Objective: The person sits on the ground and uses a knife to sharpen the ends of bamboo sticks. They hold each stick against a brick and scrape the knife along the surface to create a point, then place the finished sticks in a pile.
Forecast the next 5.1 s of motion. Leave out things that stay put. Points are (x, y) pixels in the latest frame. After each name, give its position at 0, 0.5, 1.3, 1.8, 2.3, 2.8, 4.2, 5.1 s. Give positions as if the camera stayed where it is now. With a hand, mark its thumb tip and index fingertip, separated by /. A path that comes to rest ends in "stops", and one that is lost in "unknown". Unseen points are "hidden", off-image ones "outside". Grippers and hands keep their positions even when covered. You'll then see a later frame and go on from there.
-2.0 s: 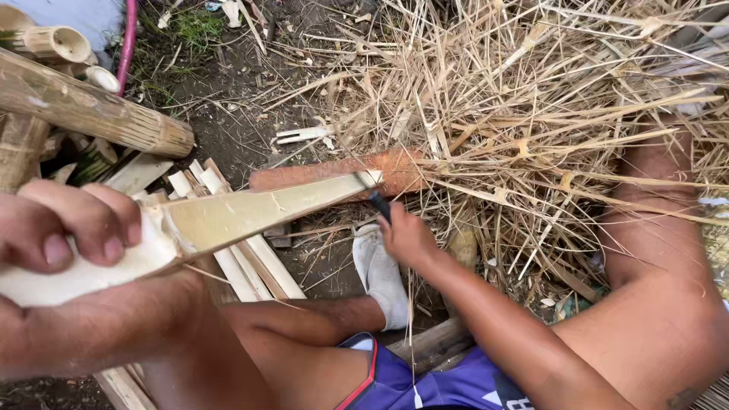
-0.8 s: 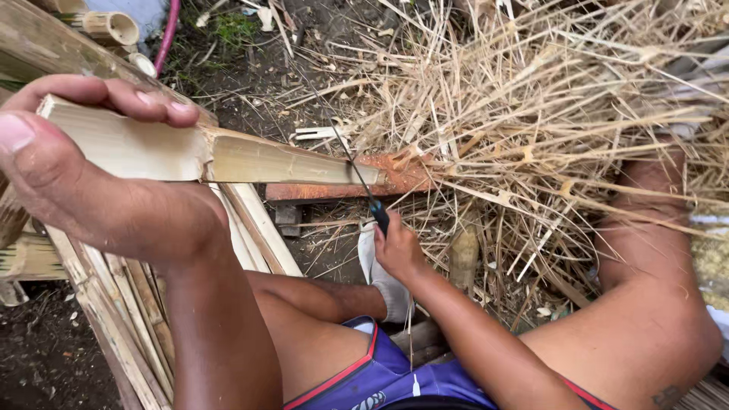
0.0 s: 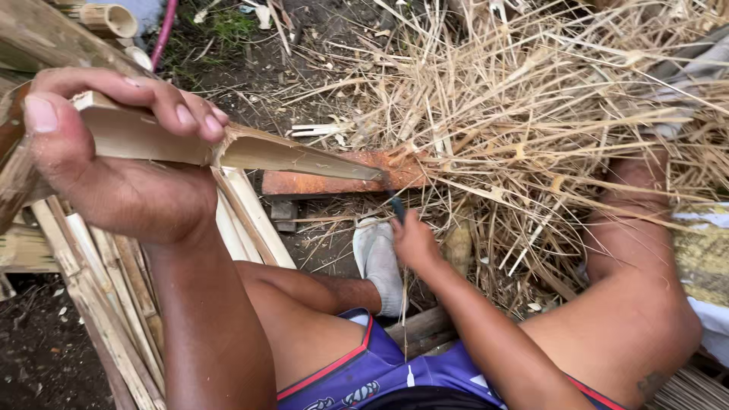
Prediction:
long knife with black and blue handle: (387, 188) (313, 147) (344, 142) (457, 152) (475, 182) (388, 190) (282, 225) (370, 180)
flat split bamboo stick: (239, 148) (248, 144) (229, 125) (271, 189) (300, 107) (261, 158) (278, 241) (220, 170)
left hand: (60, 118)/(119, 104) (182, 122)/(157, 113) (129, 55)/(120, 68) (253, 170)/(258, 152) (314, 124)/(320, 117) (227, 141)/(232, 121) (172, 253)/(207, 247) (145, 150)/(197, 142)
right hand: (396, 225)/(406, 224) (377, 254)/(384, 234) (370, 224)/(382, 217) (464, 200)/(479, 202) (491, 245)/(499, 237) (403, 245)/(411, 223) (380, 252)/(381, 233) (376, 220)/(389, 212)

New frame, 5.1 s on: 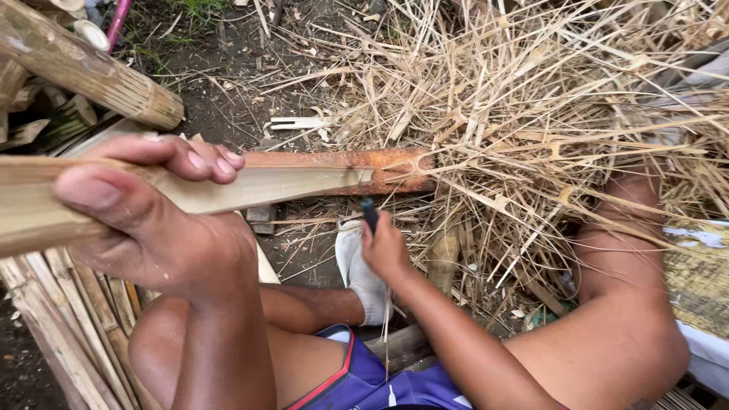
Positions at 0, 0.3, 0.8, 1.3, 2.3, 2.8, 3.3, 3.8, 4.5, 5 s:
long knife with black and blue handle: (358, 184) (367, 185) (388, 194) (353, 140) (392, 183) (378, 183) (346, 175) (348, 178) (367, 179) (464, 187)
flat split bamboo stick: (194, 188) (179, 192) (124, 204) (142, 172) (205, 136) (232, 98) (58, 277) (69, 335) stops
flat split bamboo stick: hidden hidden hidden hidden hidden hidden hidden hidden (222, 234) (68, 203)
left hand: (93, 191)/(163, 170) (118, 179)/(172, 163) (119, 193)/(167, 157) (242, 154)/(206, 146) (176, 67)/(126, 50) (289, 115)/(253, 100) (118, 306)/(74, 307) (265, 285)/(256, 287) (235, 263)/(238, 247) outside
right hand: (364, 227)/(376, 218) (379, 241)/(392, 235) (397, 237)/(410, 235) (374, 239)/(387, 231) (403, 235)/(414, 234) (396, 234)/(409, 236) (398, 245)/(410, 245) (399, 256)/(395, 242) (403, 257)/(400, 238) (474, 233)/(480, 236)

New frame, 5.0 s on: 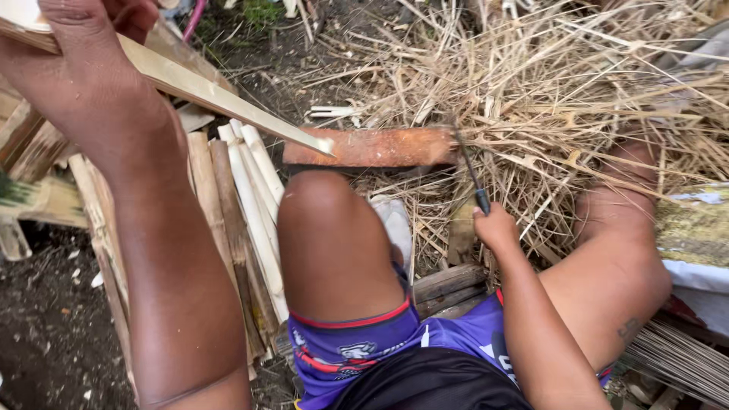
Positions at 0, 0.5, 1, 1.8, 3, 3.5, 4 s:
long knife with black and blue handle: (469, 169) (446, 156) (413, 141) (370, 133) (412, 159) (401, 165) (407, 173)
flat split bamboo stick: (182, 80) (357, 108) (430, 171) (399, 133) (325, 95) (329, 105) (326, 85)
left hand: (85, 1)/outside (304, 52)/(306, 54) (434, 162)/(404, 153) (342, 131)/(340, 137) (190, 51)/(221, 85) (195, 63)/(229, 102) (200, 23)/(222, 17)
right hand: (478, 210)/(484, 215) (467, 248)/(473, 227) (451, 270)/(458, 248) (421, 246)/(430, 228) (413, 182)/(424, 180) (408, 197)/(417, 192) (413, 206)/(423, 197)

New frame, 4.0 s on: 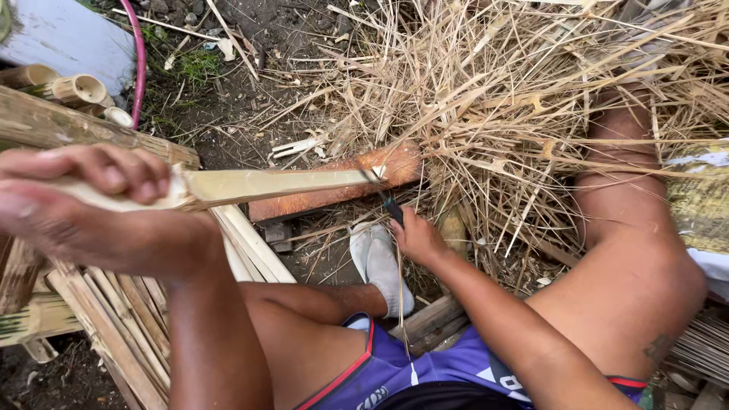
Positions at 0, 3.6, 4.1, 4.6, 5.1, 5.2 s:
long knife with black and blue handle: (380, 191) outside outside (396, 137) (257, 205) (322, 203)
flat split bamboo stick: (216, 188) hidden hidden (181, 204) (200, 237) (201, 235)
right hand: (395, 224)/(404, 211) outside (378, 404)/(352, 369) (428, 251)/(427, 219) (335, 272)/(334, 239) (343, 246)/(349, 226)

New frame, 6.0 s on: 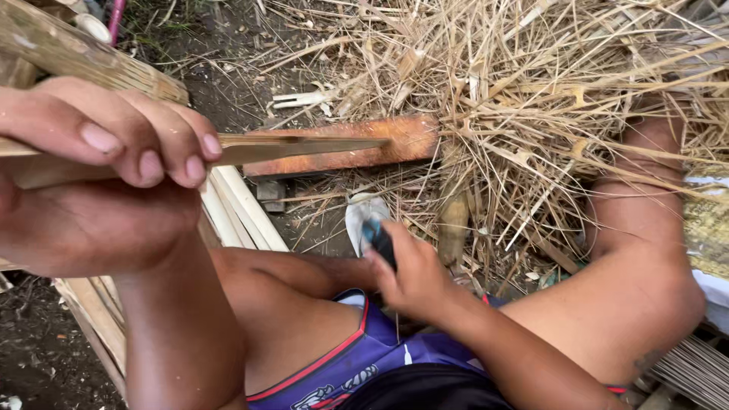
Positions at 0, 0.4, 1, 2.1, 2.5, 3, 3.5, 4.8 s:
long knife with black and blue handle: (355, 199) (399, 158) (391, 158) (402, 162) (427, 175) (420, 184) (370, 191) (389, 177)
flat split bamboo stick: (216, 151) (196, 138) (184, 119) (267, 143) (314, 88) (287, 127) (254, 233) (241, 237)
left hand: outside/(100, 159) outside/(72, 123) (77, 118)/(70, 53) (250, 116)/(257, 114) (327, 88)/(329, 78) (276, 88)/(287, 82) (199, 230)/(220, 231) (204, 229)/(210, 233)
right hand: (379, 245)/(386, 222) (411, 205)/(422, 198) (397, 204)/(407, 199) (408, 194)/(416, 190) (440, 213)/(444, 213) (425, 217)/(436, 196) (375, 230)/(386, 215) (397, 210)/(406, 207)

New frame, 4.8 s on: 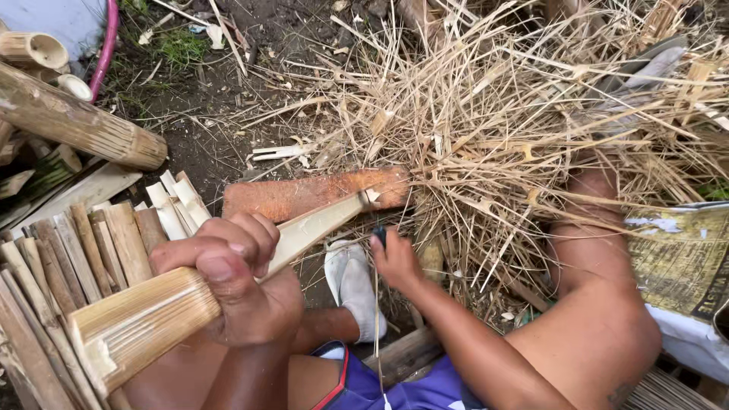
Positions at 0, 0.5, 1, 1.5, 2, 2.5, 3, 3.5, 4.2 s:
long knife with black and blue handle: (367, 208) (346, 181) (376, 218) (384, 206) (394, 210) (358, 207) (364, 191) (373, 186) (368, 208)
flat split bamboo stick: (256, 260) (232, 184) (265, 172) (238, 190) (244, 190) (235, 177) (219, 173) (184, 149) hidden
left hand: (228, 251)/(224, 256) (168, 191)/(196, 170) (183, 143)/(234, 141) (154, 171)/(200, 174) (202, 175)/(235, 184) (188, 211)/(209, 175) (185, 183)/(190, 162) (138, 127)/(134, 120) unknown
right hand: (374, 240)/(383, 237) (379, 223)/(389, 214) (380, 244)/(387, 234) (388, 230)/(398, 234) (392, 228)/(402, 234) (375, 251)/(384, 250) (376, 237)/(387, 241) (384, 223)/(393, 225) (380, 237)/(392, 243)

